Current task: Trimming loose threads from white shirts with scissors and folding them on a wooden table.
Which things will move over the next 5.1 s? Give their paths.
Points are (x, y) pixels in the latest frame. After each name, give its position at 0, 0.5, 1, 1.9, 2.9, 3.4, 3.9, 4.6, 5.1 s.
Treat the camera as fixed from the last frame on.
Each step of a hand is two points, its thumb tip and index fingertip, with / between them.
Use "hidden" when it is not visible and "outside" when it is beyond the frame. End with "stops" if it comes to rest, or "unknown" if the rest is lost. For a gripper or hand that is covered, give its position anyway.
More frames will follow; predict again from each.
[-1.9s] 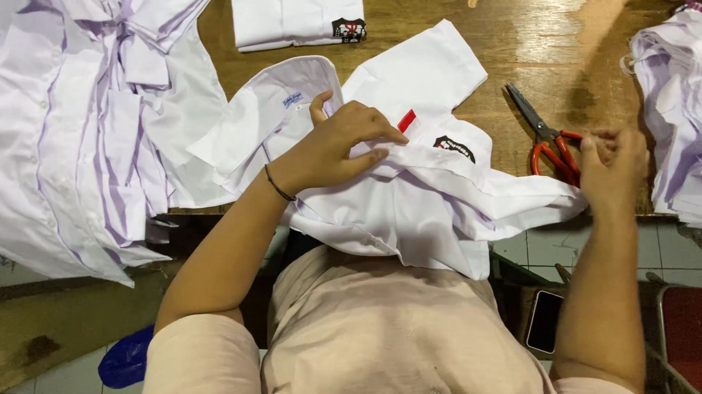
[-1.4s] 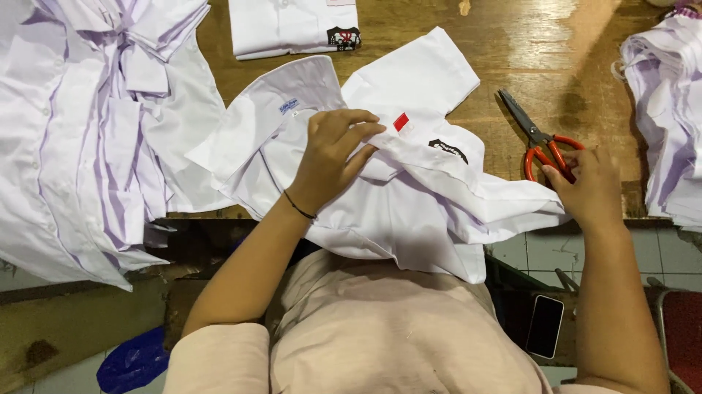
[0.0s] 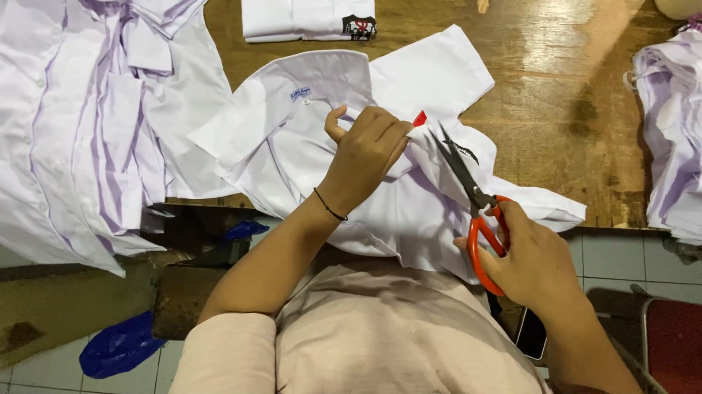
red-handled scissors: (479, 202) (465, 198) (465, 198) (486, 188) (559, 133) (580, 126) (517, 121) (493, 134) (486, 149)
white shirt with crest and flag patch: (389, 175) (392, 177) (392, 179) (390, 178) (375, 171) (376, 164) (387, 166) (392, 168) (392, 178)
left hand: (397, 129)/(405, 135) (396, 129)/(405, 138) (399, 132)/(405, 137) (399, 131)/(406, 132) (378, 86)/(365, 20) (378, 68)/(350, 77) (417, 91)/(399, 93) (424, 171)/(419, 141) (412, 162)/(412, 150)
right hand: (462, 242)/(492, 216) (458, 235)/(484, 222) (460, 230)/(487, 224) (484, 228)/(500, 203) (554, 152)/(578, 142) (565, 145)/(587, 147) (444, 174)/(469, 127) (437, 157)/(461, 162) (427, 166)/(449, 175)

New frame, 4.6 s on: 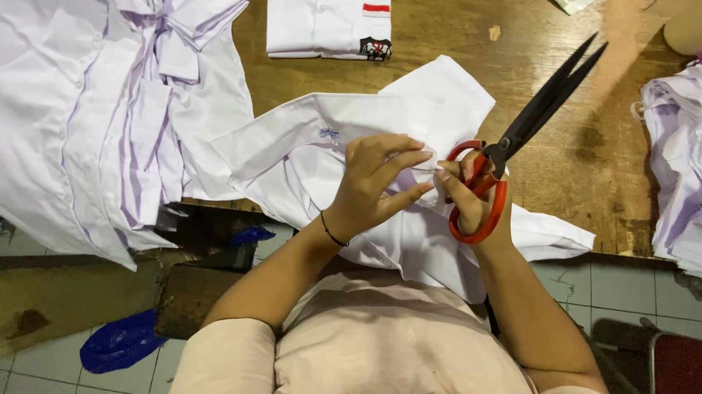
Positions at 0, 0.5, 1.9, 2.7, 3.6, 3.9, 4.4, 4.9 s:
red-handled scissors: (498, 153) (481, 166) (509, 202) (505, 202) (503, 203) (499, 203) (495, 202) (555, 170)
white shirt with crest and flag patch: (400, 181) (400, 189) (402, 204) stops
left hand: (431, 184)/(427, 156) (420, 175)/(420, 165) (416, 183)/(424, 180) (415, 188)/(427, 184) (415, 187)/(426, 184) (417, 188)/(426, 185) (417, 188)/(427, 186) (421, 178)/(428, 167)
right hand: (445, 173)/(467, 179) (434, 181)/(455, 190) (497, 219)/(557, 212) (497, 217)/(553, 210) (493, 223)/(542, 200) (493, 215)/(549, 212) (483, 222)/(545, 213) (537, 189)/(583, 194)

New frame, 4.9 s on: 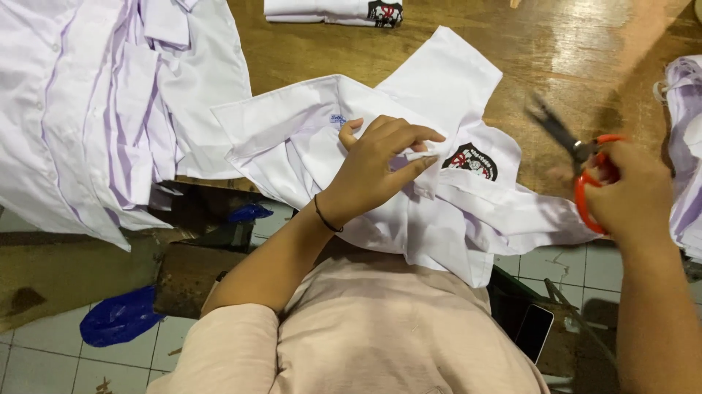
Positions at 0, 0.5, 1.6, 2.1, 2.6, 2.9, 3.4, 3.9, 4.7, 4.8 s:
red-handled scissors: (582, 154) (616, 128) outside stops
white shirt with crest and flag patch: (408, 188) (423, 179) (410, 137) (564, 143) (539, 100) (421, 195) (424, 186) (475, 178) (469, 170) (473, 169)
left hand: (435, 159)/(442, 148) (420, 151)/(423, 149) outside (367, 130)/(359, 60) outside (250, 144)/(251, 98) (278, 158)/(298, 154) (252, 93)/(246, 104) (304, 148)/(292, 155) (306, 147)/(291, 154)
right hand: (553, 173)/(601, 180) (601, 140)/(624, 139) (505, 136)/(513, 85) outside unknown

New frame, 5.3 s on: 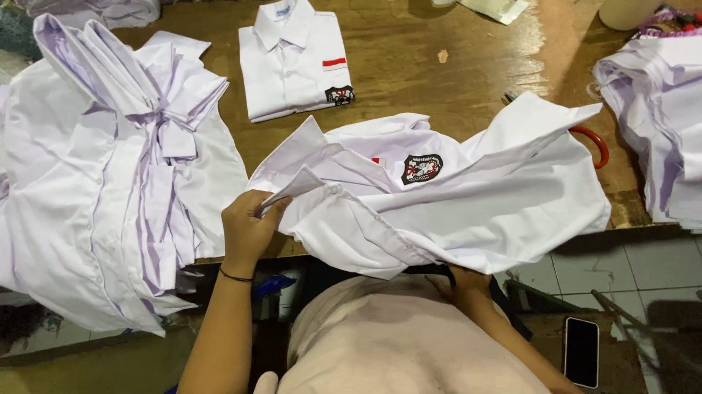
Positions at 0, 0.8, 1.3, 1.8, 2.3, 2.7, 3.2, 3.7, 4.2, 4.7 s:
left hand: (288, 199)/(279, 205) (294, 209)/(290, 186) (332, 216)/(318, 186) (321, 205)/(310, 204) (346, 216)/(326, 205) (352, 216)/(332, 205) (349, 215)/(329, 205) (342, 214)/(325, 205) (335, 209)/(321, 202) (312, 224)/(301, 221)
right hand: (438, 276)/(448, 267) (544, 165)/(552, 144) (327, 170)/(324, 151) (319, 202)/(326, 199) (341, 223)/(340, 214) (346, 227)/(342, 220) (343, 224)/(342, 220) (339, 217)/(338, 215) (335, 222)/(335, 218) (335, 215)/(334, 211)

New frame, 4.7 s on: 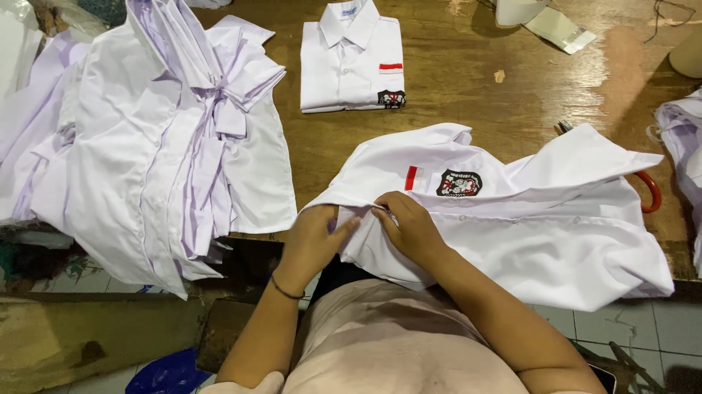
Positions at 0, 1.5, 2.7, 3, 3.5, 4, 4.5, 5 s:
left hand: (356, 214)/(345, 209) (360, 205)/(367, 199) (358, 196)/(372, 198) (360, 199)/(368, 203) (357, 198)/(378, 174) (401, 197)/(401, 191) (399, 200)/(398, 198) (404, 206)/(403, 200)
right hand: (376, 210)/(376, 206) (380, 197)/(378, 203) (382, 200)/(377, 193) (380, 202)/(374, 195) (410, 210)/(411, 202) (407, 213)/(410, 207) (404, 208)/(408, 204) (406, 207)/(409, 204)

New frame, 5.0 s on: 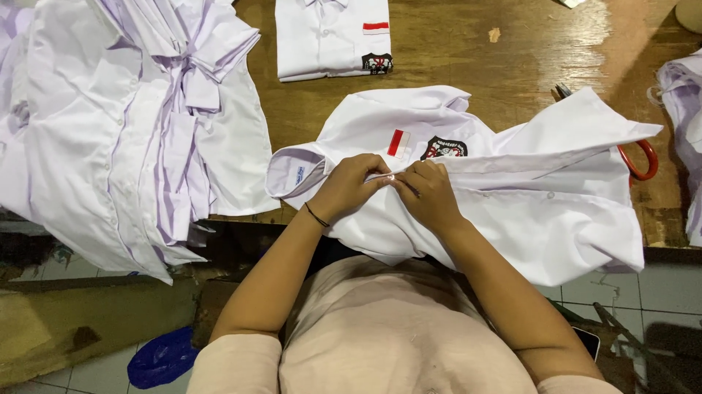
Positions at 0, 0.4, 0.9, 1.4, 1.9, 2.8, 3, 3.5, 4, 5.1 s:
left hand: (389, 181)/(389, 175) (388, 183)/(389, 183) (394, 183)/(393, 175) (393, 183)/(394, 177) (394, 190)/(392, 174) (443, 182)/(444, 180) (442, 181)/(444, 179) (440, 180)/(442, 182) (442, 181)/(444, 176) (443, 191)/(443, 176)
right hand: (392, 182)/(396, 179) (394, 182)/(397, 178) (398, 178)/(401, 185) (397, 181)/(400, 188) (429, 192)/(437, 178) (440, 191)/(446, 190) (442, 190)/(447, 189) (443, 190)/(447, 184) (444, 188)/(450, 187) (443, 186)/(446, 175)

